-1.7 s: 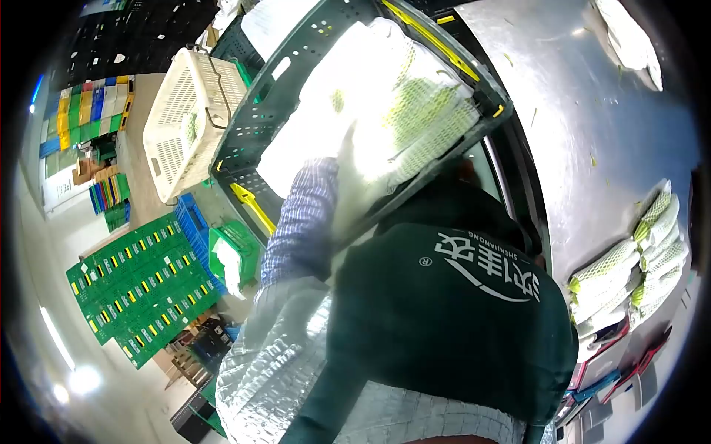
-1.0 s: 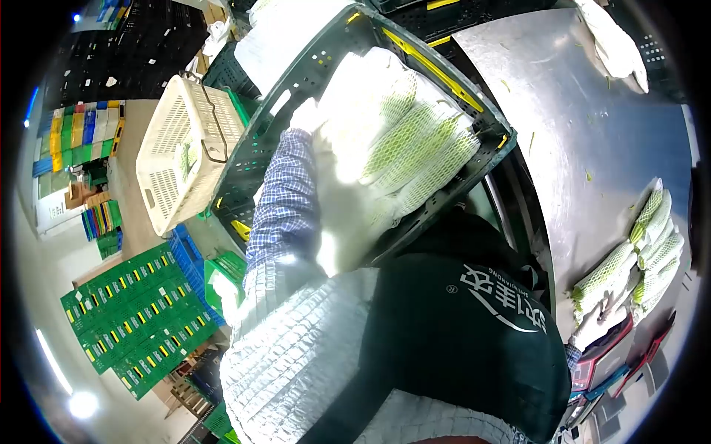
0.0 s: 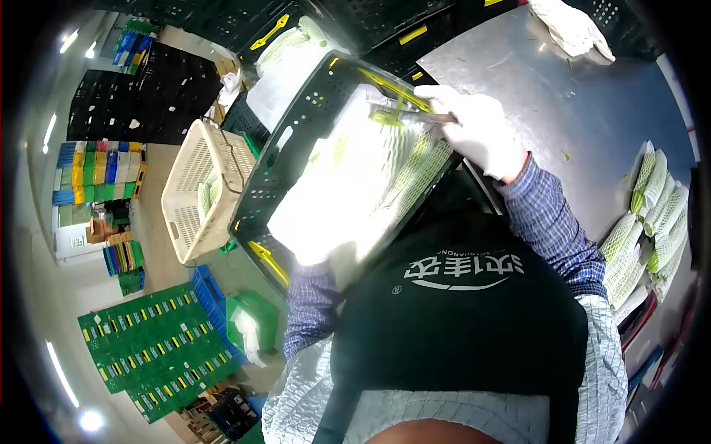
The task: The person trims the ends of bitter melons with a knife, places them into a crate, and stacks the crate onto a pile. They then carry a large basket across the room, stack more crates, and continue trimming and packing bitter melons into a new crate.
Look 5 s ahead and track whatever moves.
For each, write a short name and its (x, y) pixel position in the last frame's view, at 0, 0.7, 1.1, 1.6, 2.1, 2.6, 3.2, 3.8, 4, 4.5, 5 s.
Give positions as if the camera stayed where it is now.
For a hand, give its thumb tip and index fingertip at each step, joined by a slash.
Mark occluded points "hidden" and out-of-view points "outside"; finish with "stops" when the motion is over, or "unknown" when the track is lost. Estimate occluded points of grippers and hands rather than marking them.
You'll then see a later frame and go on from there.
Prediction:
curved knife: (420, 117) (371, 288) (370, 294) (529, 103) (395, 136) (416, 73) (353, 275) (380, 230) (434, 188) (458, 153) (473, 144)
bitter melon in foam net: (361, 161) (356, 152) (352, 160) (342, 180) (363, 146) (387, 148) (377, 149) (341, 162) (268, 183) hidden hidden
left hand: (365, 217)/(337, 170) (404, 203)/(394, 164) (396, 204)/(388, 167) (356, 199)/(355, 167) (333, 142)/(297, 109) (408, 212)/(386, 158) (394, 217)/(373, 174) (360, 202)/(350, 172) (272, 202)/(272, 182) (342, 137)/(328, 130) (351, 139)/(330, 129)
right hand: (446, 113)/(431, 98) (389, 235)/(371, 232) (387, 239)/(371, 236) (448, 128)/(438, 102) (394, 197)/(381, 136) (417, 104)/(410, 43) (383, 231)/(366, 227) (394, 196)/(379, 184) (412, 172)/(395, 146) (444, 152)/(433, 133) (456, 139)/(449, 127)

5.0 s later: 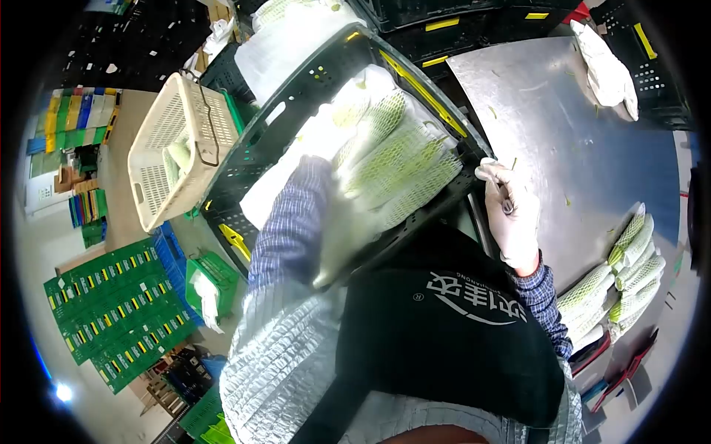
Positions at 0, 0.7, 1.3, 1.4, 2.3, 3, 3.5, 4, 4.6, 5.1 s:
curved knife: (505, 196) (403, 172) (429, 145) (436, 142) (459, 176) (347, 327) (370, 348) (497, 215) (517, 210) (454, 187)
bitter melon in foam net: (347, 117) (351, 159) (370, 163) (372, 164) (385, 177) (336, 187) (293, 220) hidden hidden hidden
bitter melon in foam net: hidden hidden hidden hidden hidden hidden hidden hidden (342, 112) (312, 212)
left hand: (354, 129)/(331, 112) (372, 189)/(331, 149) (379, 194)/(340, 151) (377, 194)/(341, 152) (411, 227)/(387, 176) (379, 245)/(373, 195) (307, 235)/(324, 196) (317, 142)/(314, 136) (350, 151)/(344, 109) (291, 198)/(332, 193)
right hand: (487, 183)/(486, 170) (451, 162)/(429, 128) (451, 155)/(438, 130) (454, 149)/(441, 127) (407, 205)/(416, 137) (364, 278)/(352, 278) (374, 288)/(357, 287) (484, 199)/(483, 180) (502, 198)/(501, 178) (422, 193)/(412, 166)

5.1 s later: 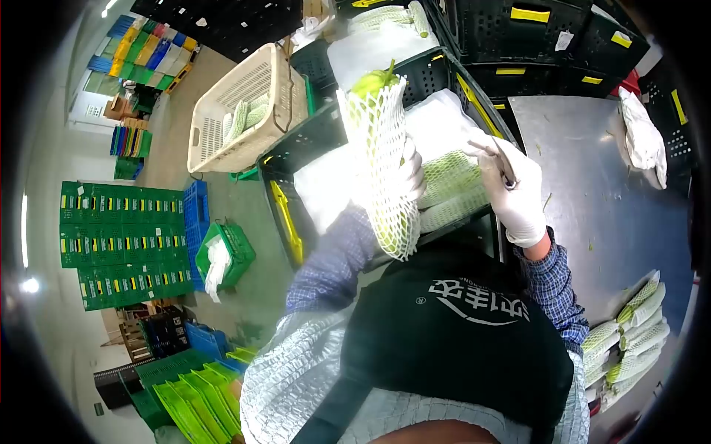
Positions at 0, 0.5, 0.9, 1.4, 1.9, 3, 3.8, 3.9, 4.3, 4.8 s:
curved knife: (502, 163) (410, 239) (397, 296) (495, 151) (547, 121) (515, 157) hidden hidden hidden (588, 136)
bitter melon in foam net: (383, 161) (409, 181) (410, 180) (420, 197) (423, 200) (419, 119) (510, 130) (514, 133) (519, 190) (502, 162)
left hand: (371, 145)/(405, 150) (382, 167)/(440, 175) (390, 160)/(446, 172) (417, 163)/(459, 177) (405, 177)/(445, 187) (450, 166)/(442, 124) (532, 189)/(502, 119) (535, 188)/(502, 118) (543, 232)/(550, 151) (530, 180)/(523, 124)
right hand: (476, 165)/(475, 138) (447, 193)/(440, 179) (430, 243)/(421, 234) (523, 159)/(531, 126) (519, 161)/(517, 117) (487, 163)/(479, 161) (492, 163)/(468, 154) (492, 162)/(468, 152) (483, 186)/(465, 172) (548, 156)/(536, 142)

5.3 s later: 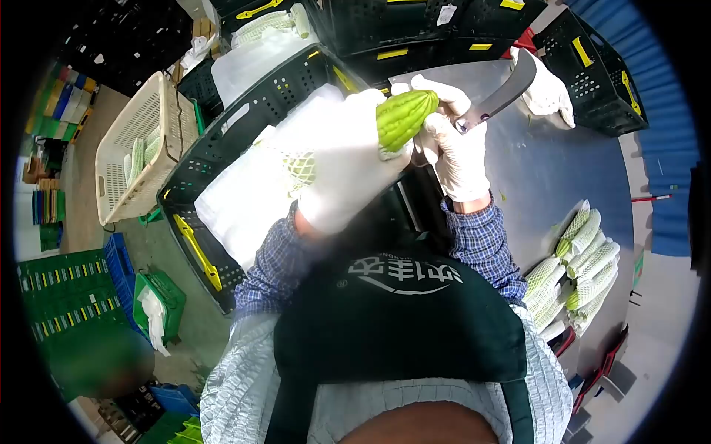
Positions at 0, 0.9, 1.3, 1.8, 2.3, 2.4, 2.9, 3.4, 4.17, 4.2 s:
curved knife: (500, 95) (475, 111) (467, 116) (496, 144) (474, 147) (466, 144) (349, 123) (392, 79) (379, 140) (379, 143)
bitter melon in foam net: (372, 135) (347, 109) (113, 99) (146, 139) stops
bitter melon in foam net: hidden hidden hidden (343, 156) (332, 167) (328, 155) (313, 165) (298, 164) (303, 154) (303, 156)
left hand: (401, 134)/(391, 102) (378, 131)/(345, 82) (134, 95)/(111, 88) (335, 171)/(328, 151) (328, 176)/(321, 150) (321, 180)/(312, 149) (310, 218)/(293, 153) (298, 187)/(264, 135) (320, 192)/(309, 155) (324, 198)/(311, 155)
right hand: (423, 117)/(419, 85) (426, 118)/(408, 118) (435, 130)/(421, 130) (460, 155)/(448, 158) (448, 157)/(436, 168) (442, 157)/(430, 162) (383, 132)/(371, 106) (378, 117)/(362, 128) (346, 172)/(341, 140) (354, 154)/(352, 118)

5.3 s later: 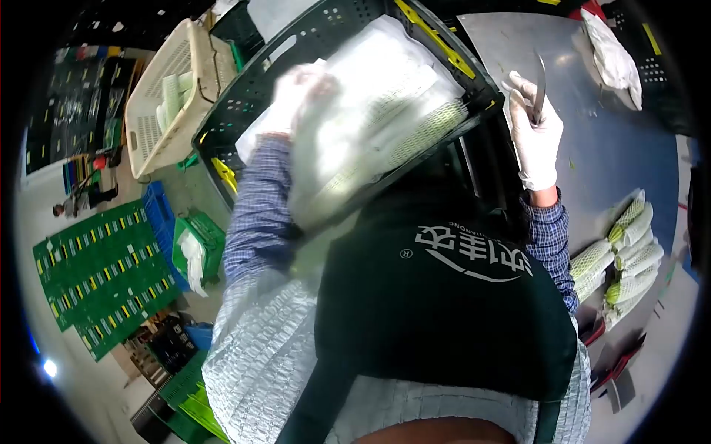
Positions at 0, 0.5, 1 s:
curved knife: (539, 91) (552, 133) (383, 151)
bitter melon in foam net: (383, 122) (398, 109) (396, 78)
left hand: (312, 76)/(314, 71) (397, 109)/(383, 84) (403, 139)/(380, 81)
right hand: (512, 98)/(514, 79) (528, 134)/(529, 121) (427, 96)/(417, 72)

